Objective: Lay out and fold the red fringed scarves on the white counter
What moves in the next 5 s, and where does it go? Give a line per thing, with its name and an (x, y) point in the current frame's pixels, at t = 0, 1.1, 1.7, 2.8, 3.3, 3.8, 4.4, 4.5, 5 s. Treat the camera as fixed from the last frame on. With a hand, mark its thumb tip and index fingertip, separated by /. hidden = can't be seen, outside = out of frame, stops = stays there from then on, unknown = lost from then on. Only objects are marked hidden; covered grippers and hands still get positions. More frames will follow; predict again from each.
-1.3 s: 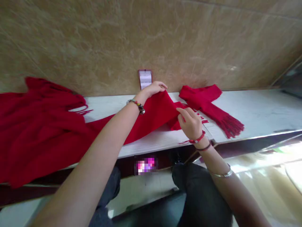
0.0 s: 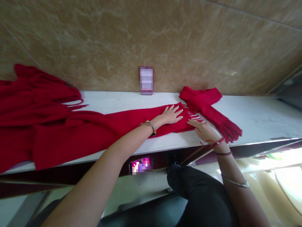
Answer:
red fringed scarf: (124, 124) (117, 125) stops
left hand: (182, 118)/(182, 110) (154, 127)/(149, 117) unknown
right hand: (196, 128)/(185, 124) (179, 111)/(178, 102) (177, 113)/(178, 109) (178, 117)/(176, 108) (178, 122)/(175, 116) (160, 127)/(159, 119) (182, 116)/(182, 109) (177, 114)/(178, 106) (173, 115)/(172, 110)

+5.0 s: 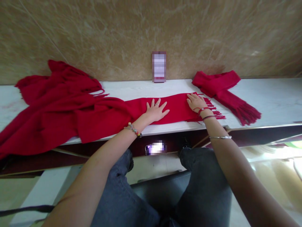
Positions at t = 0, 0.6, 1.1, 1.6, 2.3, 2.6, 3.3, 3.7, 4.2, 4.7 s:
red fringed scarf: (136, 109) (135, 108) (134, 109) (133, 110) (131, 108) (132, 109) (134, 112) (131, 113) stops
left hand: (169, 110)/(166, 102) (164, 107)/(164, 102) (165, 108)/(165, 102) (165, 108)/(166, 102) (162, 107)/(161, 101) (163, 107)/(161, 101) (126, 117)/(128, 106) (122, 116)/(122, 105) (119, 114)/(121, 103) (109, 105)/(113, 105)
right hand: (186, 99)/(185, 95) (177, 103)/(176, 98) (178, 103)/(177, 97) (179, 102)/(178, 97) (167, 105)/(166, 100) (173, 101)/(173, 97) (151, 117)/(151, 109) (141, 124)/(136, 116) (149, 119)/(141, 115) (147, 118)/(142, 117)

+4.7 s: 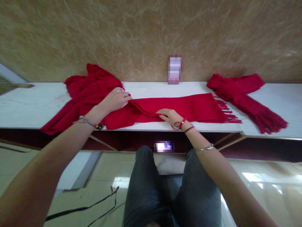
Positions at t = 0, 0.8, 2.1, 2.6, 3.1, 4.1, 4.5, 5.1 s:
red fringed scarf: (144, 110) (140, 111) (144, 104) (143, 104) (142, 105) (142, 107) (141, 107) (138, 108)
left hand: (128, 101)/(131, 102) (121, 119)/(126, 116) (149, 115)/(153, 114) (155, 116)/(160, 112) (164, 113)/(169, 113) (164, 111)/(167, 112) stops
right hand: (159, 116)/(154, 114) (160, 122)/(155, 115) (182, 118)/(172, 116) (185, 116)/(177, 111) (184, 113)/(180, 113) (191, 111)/(188, 113) (188, 111)/(190, 113) (191, 115)/(192, 116)

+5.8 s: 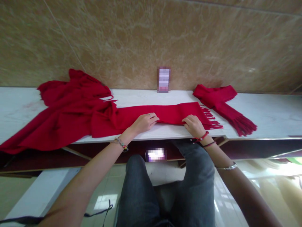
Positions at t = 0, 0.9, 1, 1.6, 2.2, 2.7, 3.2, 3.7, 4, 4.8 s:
left hand: (157, 121)/(159, 121) (168, 130)/(175, 127) (167, 129)/(173, 127) (168, 121)/(174, 119) (166, 118)/(170, 114) (166, 121)/(174, 120) (169, 120)/(175, 117) (157, 109)/(157, 103) (169, 121)/(166, 110) (169, 123)/(164, 109)
right hand: (184, 122)/(181, 124) (182, 125)/(180, 127) (182, 125)/(180, 127) (183, 126)/(179, 129) (184, 126)/(179, 128) (184, 126)/(180, 128) (184, 126)/(180, 128) (184, 127)/(180, 129) (178, 119)/(176, 115) (171, 111)/(170, 105)

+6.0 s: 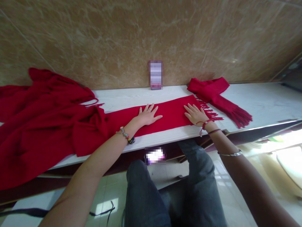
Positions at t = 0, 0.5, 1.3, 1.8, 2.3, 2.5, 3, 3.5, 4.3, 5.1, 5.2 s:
red fringed scarf: (123, 119) (126, 126) (122, 125) (121, 125) (122, 124) (122, 124) (126, 123) (130, 120) (134, 120) (137, 119) (136, 120)
left hand: (163, 116)/(157, 107) (145, 120)/(141, 110) (84, 129)/(92, 121) (60, 128)/(55, 115) (14, 116)/(17, 112) (47, 116)/(55, 101) (65, 130)/(81, 123) (121, 131)/(131, 127) (122, 132)/(128, 121) (128, 130)/(128, 121) (126, 128)/(126, 122)
right hand: (185, 113)/(183, 106) (155, 120)/(152, 112) (150, 131)/(145, 125) (150, 129)/(145, 125) (151, 128)/(145, 124) (151, 128)/(146, 124) (151, 129)/(146, 124) (158, 119)/(154, 120) stops

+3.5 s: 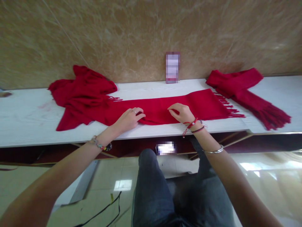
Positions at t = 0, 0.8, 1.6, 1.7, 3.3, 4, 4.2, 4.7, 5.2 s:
red fringed scarf: (144, 110) (147, 110) (151, 110) (150, 110) (145, 112) stops
left hand: (136, 119)/(145, 116) (137, 120)/(142, 111) (142, 119)/(142, 111) (140, 117)/(141, 111) (126, 124)/(132, 123) (149, 118)/(150, 116) (148, 119)/(149, 116) (149, 120)/(151, 117) (145, 124)/(148, 124)
right hand: (170, 110)/(166, 112) (170, 111)/(166, 113) (169, 111)/(166, 113) (169, 112)/(166, 113) (168, 122)/(163, 122) (168, 123)/(163, 119) (168, 120)/(164, 119) (171, 119)/(164, 118) (179, 120)/(171, 120)

